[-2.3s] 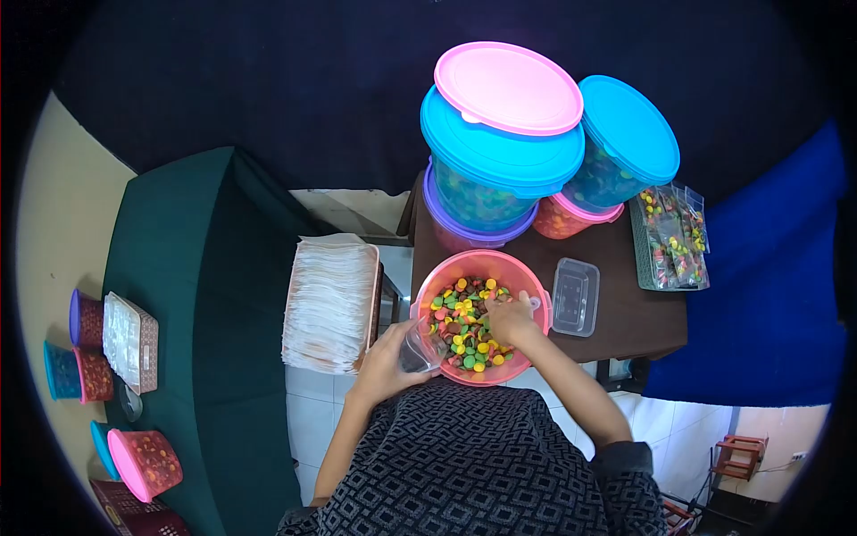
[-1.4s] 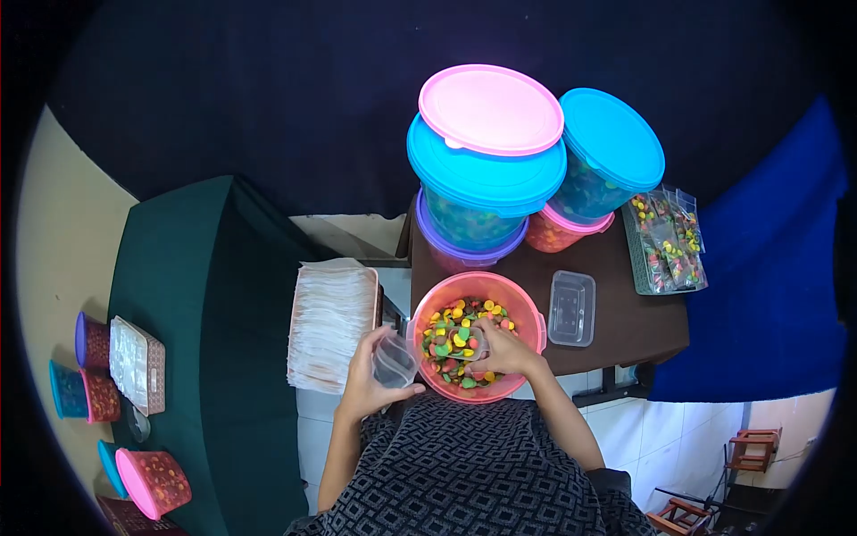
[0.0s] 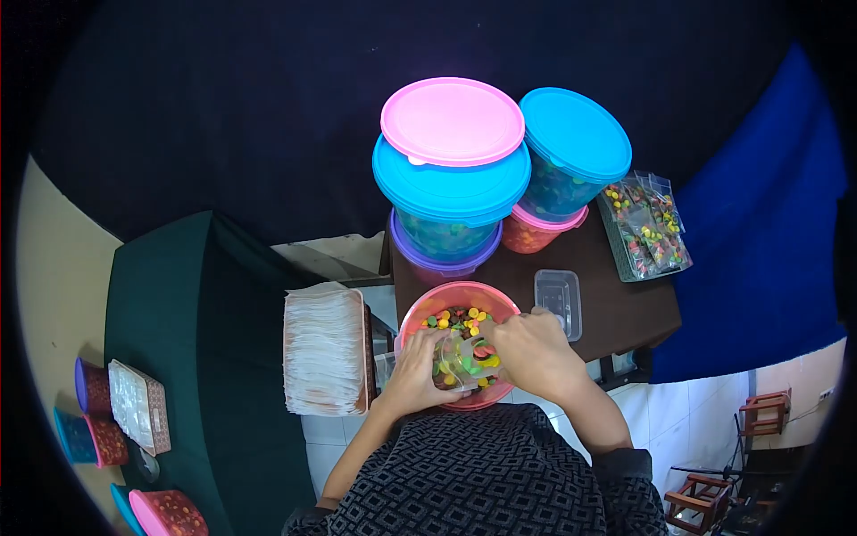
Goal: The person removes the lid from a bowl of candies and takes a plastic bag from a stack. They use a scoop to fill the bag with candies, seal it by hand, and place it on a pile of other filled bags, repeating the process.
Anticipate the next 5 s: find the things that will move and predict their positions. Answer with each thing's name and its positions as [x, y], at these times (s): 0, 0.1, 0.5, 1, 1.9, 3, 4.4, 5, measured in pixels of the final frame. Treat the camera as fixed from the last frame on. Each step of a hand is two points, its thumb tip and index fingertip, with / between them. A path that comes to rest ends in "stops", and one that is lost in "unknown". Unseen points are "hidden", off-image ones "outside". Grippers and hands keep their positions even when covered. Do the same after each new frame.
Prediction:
translucent plastic scoop: [485, 346] [484, 347] [478, 353] [467, 321] [455, 357] [467, 340] [505, 325] [560, 309]
clear zip bag: [445, 364] [445, 363] [446, 368] [389, 381] [397, 384] [400, 387] [428, 363] [416, 367]
left hand: [464, 391]/[449, 332] [463, 391]/[448, 333] [464, 393]/[450, 332] [411, 406]/[391, 352] [417, 411]/[400, 357] [420, 416]/[403, 358] [450, 389]/[424, 331] [450, 397]/[409, 325]
right hand: [503, 365]/[496, 338] [505, 362]/[498, 340] [506, 358]/[498, 343] [481, 324]/[470, 307] [464, 365]/[442, 346] [489, 361]/[468, 318] [524, 353]/[507, 307] [563, 338]/[573, 302]

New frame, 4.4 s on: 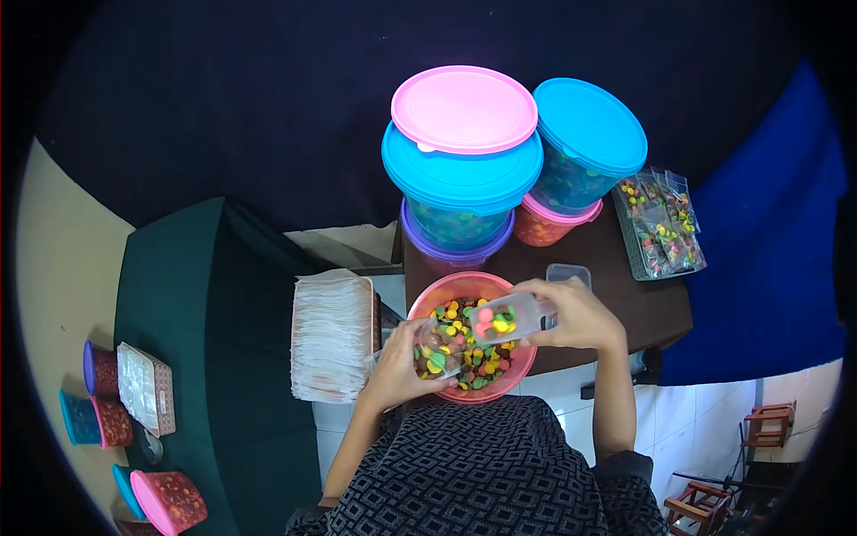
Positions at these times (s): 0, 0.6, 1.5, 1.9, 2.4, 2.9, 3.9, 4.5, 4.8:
translucent plastic scoop: [512, 318] [568, 304] stops
clear zip bag: [431, 354] [420, 356] [443, 351] [446, 338] [448, 352] [454, 364] [443, 395] [514, 426] [604, 450]
left hand: [453, 381]/[429, 321] [450, 389]/[412, 314] [387, 333]/[434, 293] [448, 360]/[444, 330] [457, 362]/[452, 335] [432, 347]/[431, 326] [435, 389]/[434, 375] [505, 426]/[505, 411] [593, 456]/[594, 446]
right hand: [529, 348]/[513, 299] [571, 334]/[582, 297] [482, 380]/[477, 332] [460, 372]/[465, 336] [464, 359]/[468, 336] [463, 359]/[461, 337] [459, 386]/[454, 379] [512, 415]/[525, 401] [595, 445]/[604, 427]

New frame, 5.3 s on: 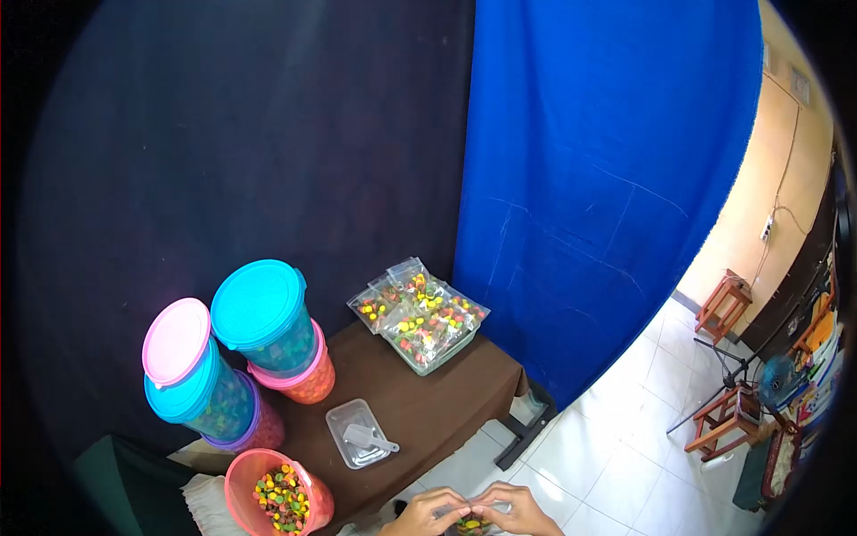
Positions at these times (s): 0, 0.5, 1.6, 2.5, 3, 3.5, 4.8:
clear zip bag: [469, 519] [473, 444] [424, 298] [407, 321] [412, 327] [412, 327] hidden
left hand: [467, 511]/[465, 508] [449, 434]/[448, 429] [413, 306]/[401, 303] [399, 322]/[389, 326] [404, 337]/[394, 342] [411, 513]/[401, 517] outside
right hand: [473, 511]/[476, 509] [492, 424]/[496, 425] [446, 278]/[441, 279] [433, 282]/[434, 283] [439, 277]/[441, 280] [380, 368]/[380, 366] outside

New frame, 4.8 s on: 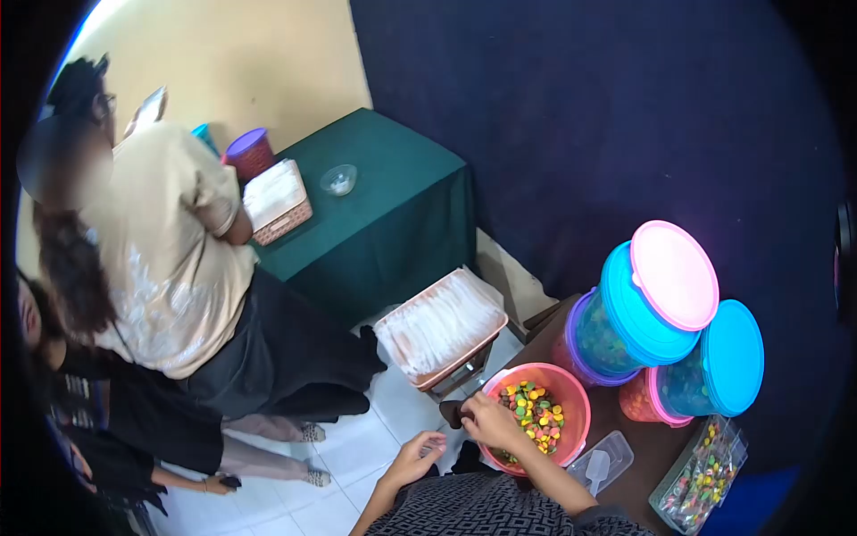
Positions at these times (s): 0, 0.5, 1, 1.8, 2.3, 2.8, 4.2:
clear zip bag: hidden hidden hidden [548, 443] [565, 469] [572, 469] [454, 359]
left hand: [444, 449]/[443, 438] [458, 347]/[464, 339] [479, 290]/[490, 284] [528, 430]/[562, 417] [579, 407]/[602, 436] [596, 418]/[611, 434] [463, 369]/[480, 338]
right hand: [465, 420]/[467, 412] [462, 399]/[467, 392] [470, 392]/[479, 394] [570, 443]/[580, 435] [584, 448]/[620, 422] [591, 448]/[612, 429] [585, 499]/[590, 505]

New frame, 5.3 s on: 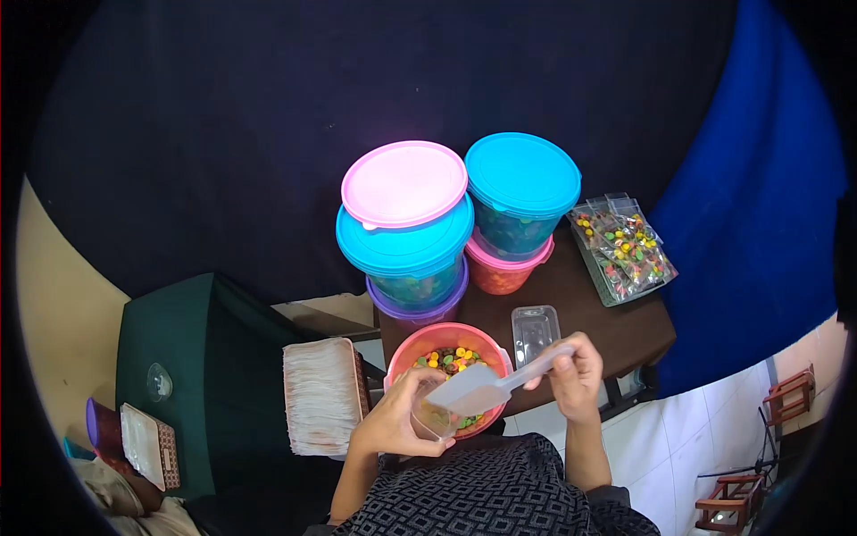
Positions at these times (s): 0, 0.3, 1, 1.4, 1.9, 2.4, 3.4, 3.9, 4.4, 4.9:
translucent plastic scoop: [485, 386] [470, 412] [498, 344] [456, 358] [441, 356] [437, 380] [449, 396] [477, 336] [470, 348] [456, 360]
clear zip bag: [434, 417] [451, 423] [386, 418] [341, 406] [378, 419] [377, 418] [346, 419] [415, 367] [434, 376] [441, 379]
left hand: [449, 440]/[441, 377] [462, 449]/[460, 391] [410, 429]/[380, 376] [360, 416]/[327, 374] [393, 431]/[384, 398] [395, 428]/[384, 397] [364, 447]/[325, 387] [429, 388]/[390, 354] [456, 397]/[421, 355] [458, 392]/[430, 356]
right hand: [560, 357]/[555, 356] [464, 424]/[460, 420] [542, 337]/[541, 343] [463, 367]/[469, 348] [451, 358]/[444, 341] [449, 381]/[435, 371] [456, 383]/[456, 384] [490, 324]/[488, 323] [483, 339]/[486, 333] [466, 349]/[471, 341]

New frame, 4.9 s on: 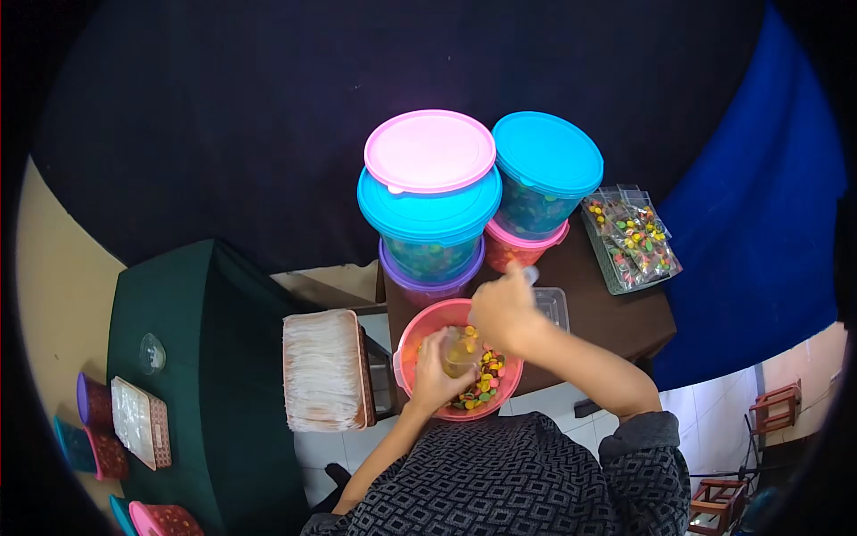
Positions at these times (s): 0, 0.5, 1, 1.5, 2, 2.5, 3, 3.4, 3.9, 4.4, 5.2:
translucent plastic scoop: [475, 335] [473, 339] [478, 358] [467, 380] [479, 356] [455, 325] [487, 305] [532, 325] [549, 320] [538, 320] [538, 320]
clear zip bag: [458, 354] [428, 347] [425, 346] [423, 344] [421, 341] [443, 350] [441, 347] [413, 367] [426, 377] [418, 363] [458, 363]
left hand: [475, 368]/[448, 330] [448, 361]/[407, 328] unknown
right hand: [491, 322]/[495, 315] [476, 343]/[479, 338] [482, 370]/[485, 365] [478, 377]/[467, 371] [496, 348]/[492, 341] [469, 315]/[473, 295] [513, 300]/[512, 284] [552, 337]/[554, 315] [551, 336]/[565, 322] [538, 339]/[545, 325] [472, 400]/[464, 370]

